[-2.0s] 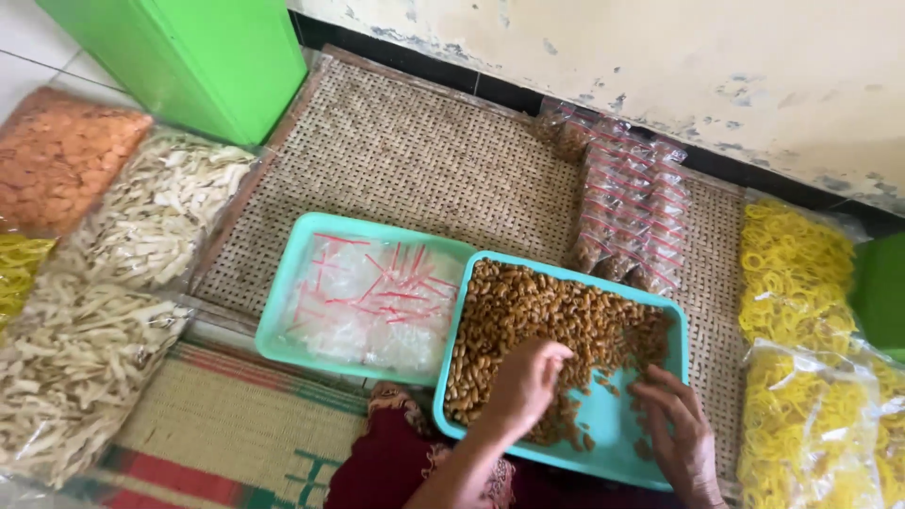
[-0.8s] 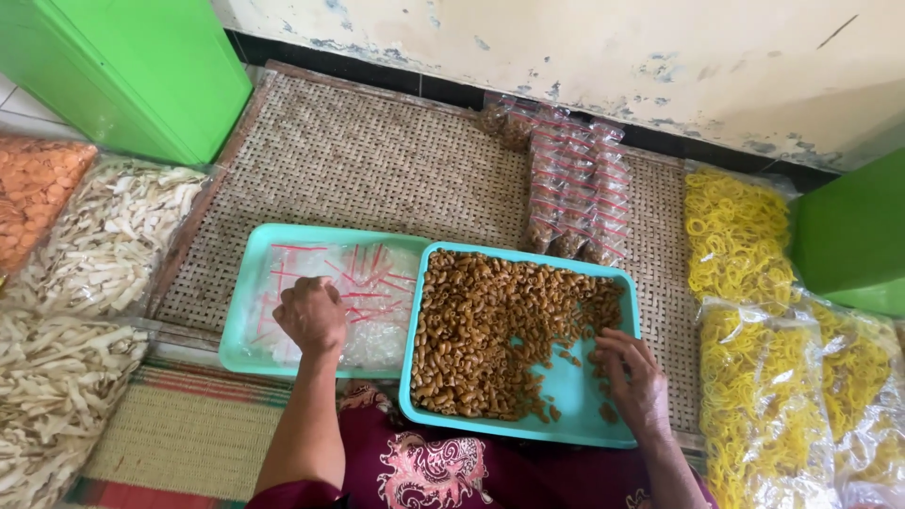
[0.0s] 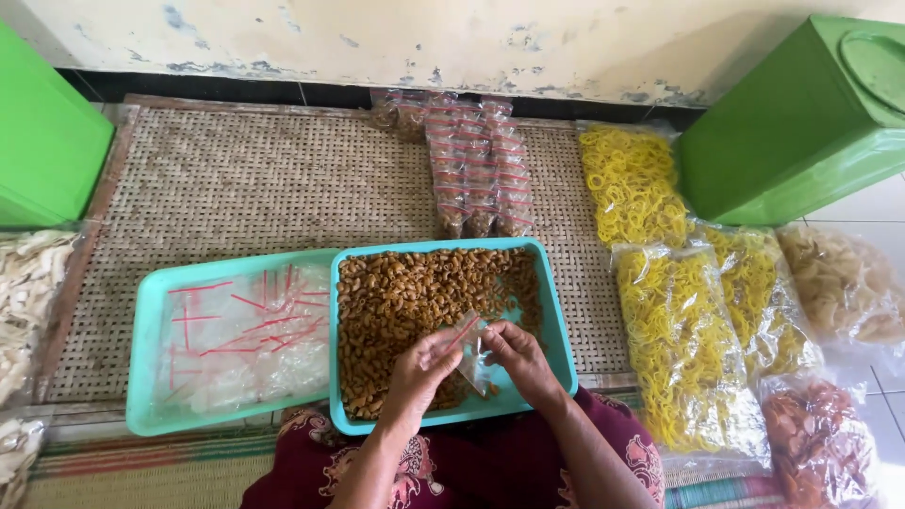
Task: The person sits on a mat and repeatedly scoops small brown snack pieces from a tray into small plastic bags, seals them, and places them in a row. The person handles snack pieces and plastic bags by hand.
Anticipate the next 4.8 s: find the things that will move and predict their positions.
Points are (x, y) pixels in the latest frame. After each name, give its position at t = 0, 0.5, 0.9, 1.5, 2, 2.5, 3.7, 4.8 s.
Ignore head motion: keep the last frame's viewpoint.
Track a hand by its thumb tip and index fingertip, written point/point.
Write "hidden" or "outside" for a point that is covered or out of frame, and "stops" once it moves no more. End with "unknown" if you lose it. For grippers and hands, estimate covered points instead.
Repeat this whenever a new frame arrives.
small clear plastic zip bag: (471, 353) (465, 366) (458, 371) (475, 333) (478, 316) (472, 365) (470, 350) (443, 315)
left hand: (458, 356)/(457, 333) (470, 353)/(455, 354) (465, 358)/(450, 358) (451, 334)/(455, 336) (464, 349)/(459, 348) (439, 327)/(442, 317) (476, 377)/(470, 374) (433, 330)/(442, 326)
right hand: (485, 334)/(480, 349) (472, 348)/(473, 312) (470, 354)/(467, 343) (499, 319)/(505, 322) (508, 313)/(513, 317) (495, 334)/(497, 334) (479, 354)/(477, 358) (459, 349)/(459, 308)

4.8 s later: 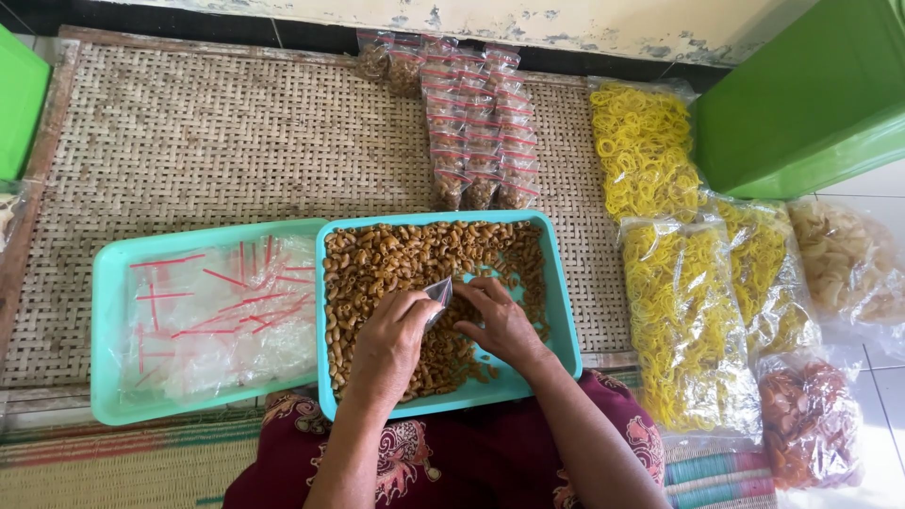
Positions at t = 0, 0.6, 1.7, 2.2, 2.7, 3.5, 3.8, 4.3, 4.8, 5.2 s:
small clear plastic zip bag: (437, 298) (450, 314) (444, 308) (441, 314) (440, 319) (440, 308) (439, 304) (438, 306) (441, 316) (438, 306)
left hand: (425, 314)/(436, 311) (432, 332)/(442, 330) (432, 325)/(439, 326) (423, 329)/(433, 328) (424, 332)/(434, 333) (427, 324)/(436, 325) (422, 323)/(432, 321) (423, 322)/(433, 321) (434, 328)/(447, 327) (424, 325)/(437, 323)
right hand: (452, 330)/(453, 287) (480, 328)/(476, 318) (485, 373)/(495, 319) (452, 361)/(452, 324) (468, 345)/(462, 340) (485, 373)/(486, 325) (448, 382)/(459, 321) (446, 354)/(442, 337) (439, 327)/(429, 312) (487, 337)/(493, 290)

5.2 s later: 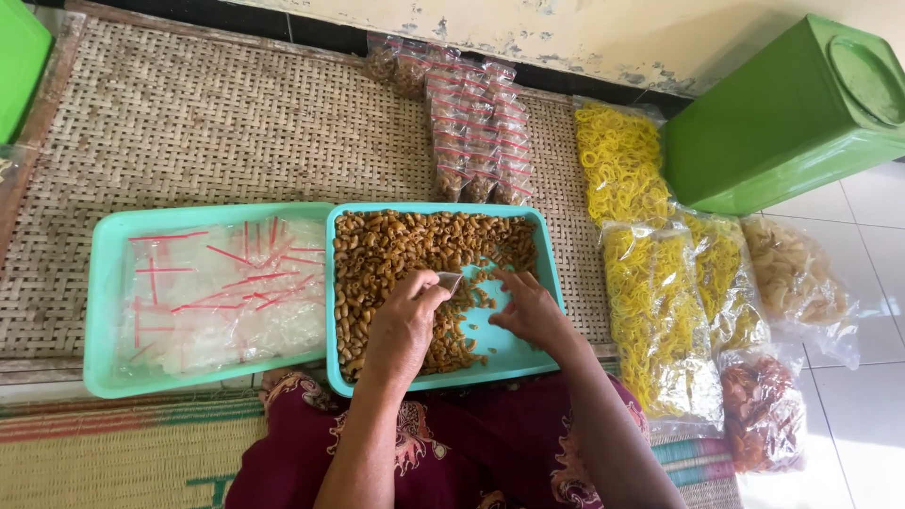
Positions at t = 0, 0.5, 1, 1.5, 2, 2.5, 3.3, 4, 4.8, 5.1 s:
right hand: (487, 319)/(493, 276) (451, 320)/(461, 269) (463, 303)/(459, 295) (454, 291)/(442, 270) (464, 336)/(471, 289) (445, 318)/(446, 294) (464, 299)/(462, 271) (439, 330)/(447, 290) (457, 291)/(445, 268) (471, 348)/(479, 299)

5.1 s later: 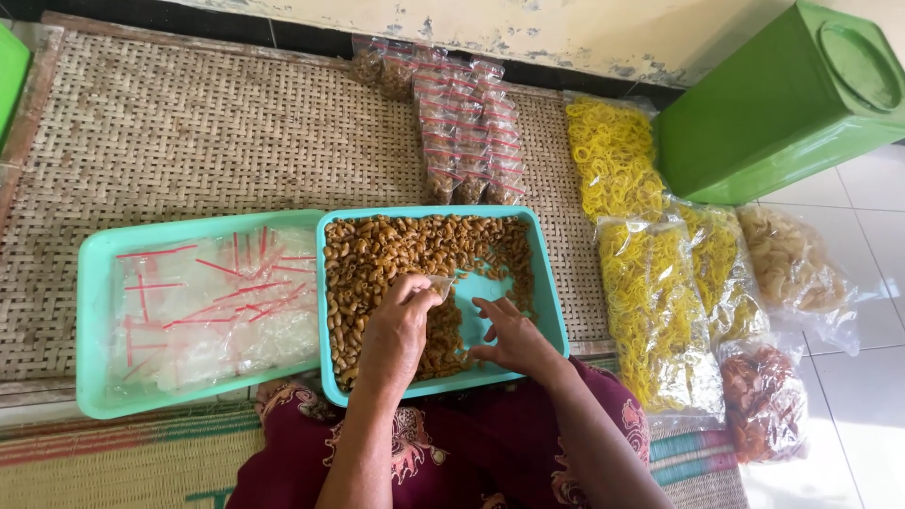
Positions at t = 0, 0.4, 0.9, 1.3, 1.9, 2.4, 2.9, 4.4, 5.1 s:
small clear plastic zip bag: (440, 288) (438, 290) (448, 297) (442, 308) (440, 310) (440, 315) (437, 316) (441, 301) (435, 309)
left hand: (424, 308)/(436, 306) (421, 305)/(435, 307) (434, 308)/(446, 313) (430, 323)/(442, 328) (429, 323)/(440, 325) (421, 325)/(432, 328) (419, 325)/(431, 328) (422, 313)/(436, 314) (426, 319)/(438, 322)
right hand: (467, 353)/(473, 303) (437, 351)/(442, 293) (452, 342)/(453, 330) (481, 311)/(480, 299) (471, 315)/(467, 298) (450, 369)/(453, 320) (448, 349)/(445, 340) (435, 353)/(436, 331) (444, 313)/(438, 294)

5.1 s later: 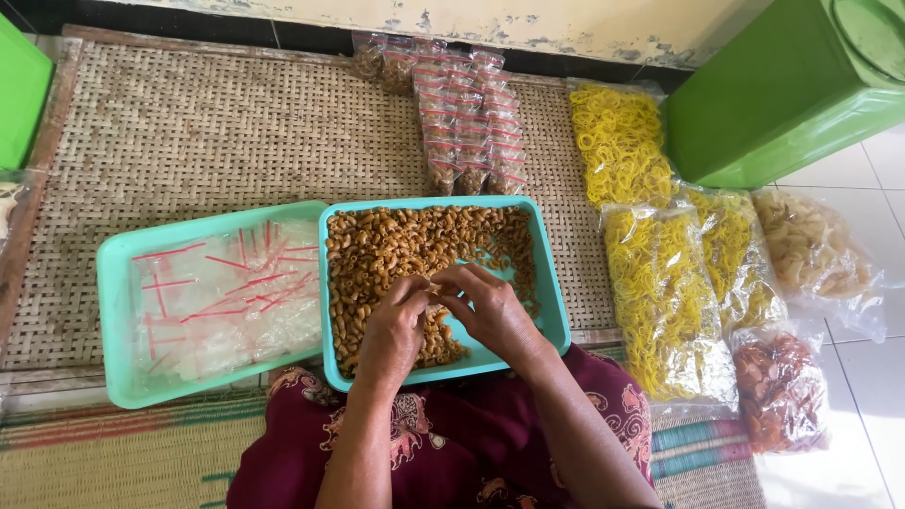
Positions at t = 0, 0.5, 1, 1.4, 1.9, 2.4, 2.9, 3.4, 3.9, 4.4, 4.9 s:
small clear plastic zip bag: (433, 294) (431, 274) (428, 272) (440, 289) (438, 290) (437, 285) (437, 289) (433, 288) (428, 274) (432, 279) (433, 291)
left hand: (424, 304)/(435, 307) (418, 291)/(430, 288) (417, 288)/(428, 288) (426, 302)/(437, 303) (426, 301)/(436, 302) (423, 300)/(432, 299) (424, 301)/(434, 303) (421, 302)/(434, 303) (415, 290)/(426, 289) (421, 292)/(430, 293) (426, 300)/(434, 302)
right hand: (439, 297)/(433, 278) (458, 320)/(469, 274) (438, 324)/(432, 298) (468, 302)/(466, 291) (473, 316)/(471, 290) (437, 347)/(440, 312) (457, 319)/(455, 311) (468, 293)/(464, 272) (443, 327)/(447, 283) (444, 324)/(442, 313) (434, 287)/(430, 272)

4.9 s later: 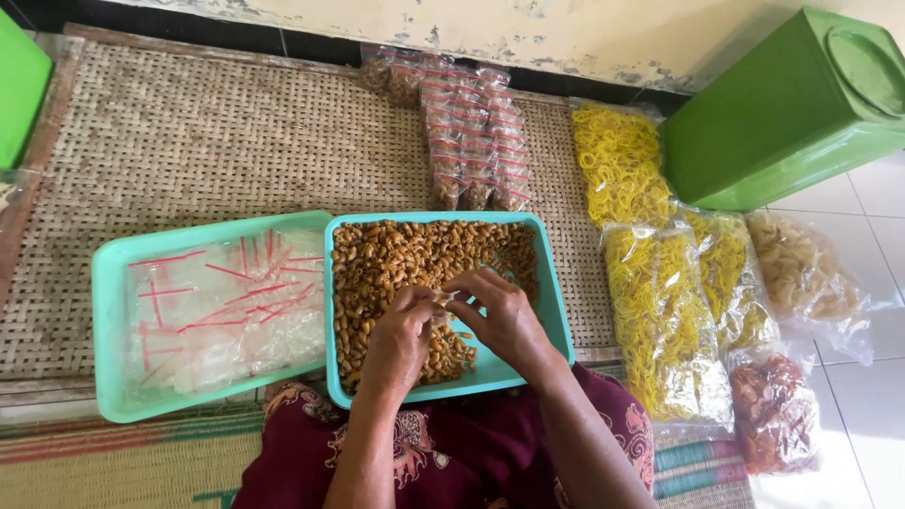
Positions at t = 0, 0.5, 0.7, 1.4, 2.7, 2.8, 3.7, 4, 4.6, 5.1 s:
right hand: (444, 304)/(441, 288) (480, 364)/(477, 329) (456, 368)/(457, 319) (451, 343)/(451, 334) (438, 364)/(443, 323) (440, 360)/(442, 329) (462, 308)/(457, 289) (471, 371)/(474, 334) (436, 355)/(440, 328) (463, 312)/(459, 301)

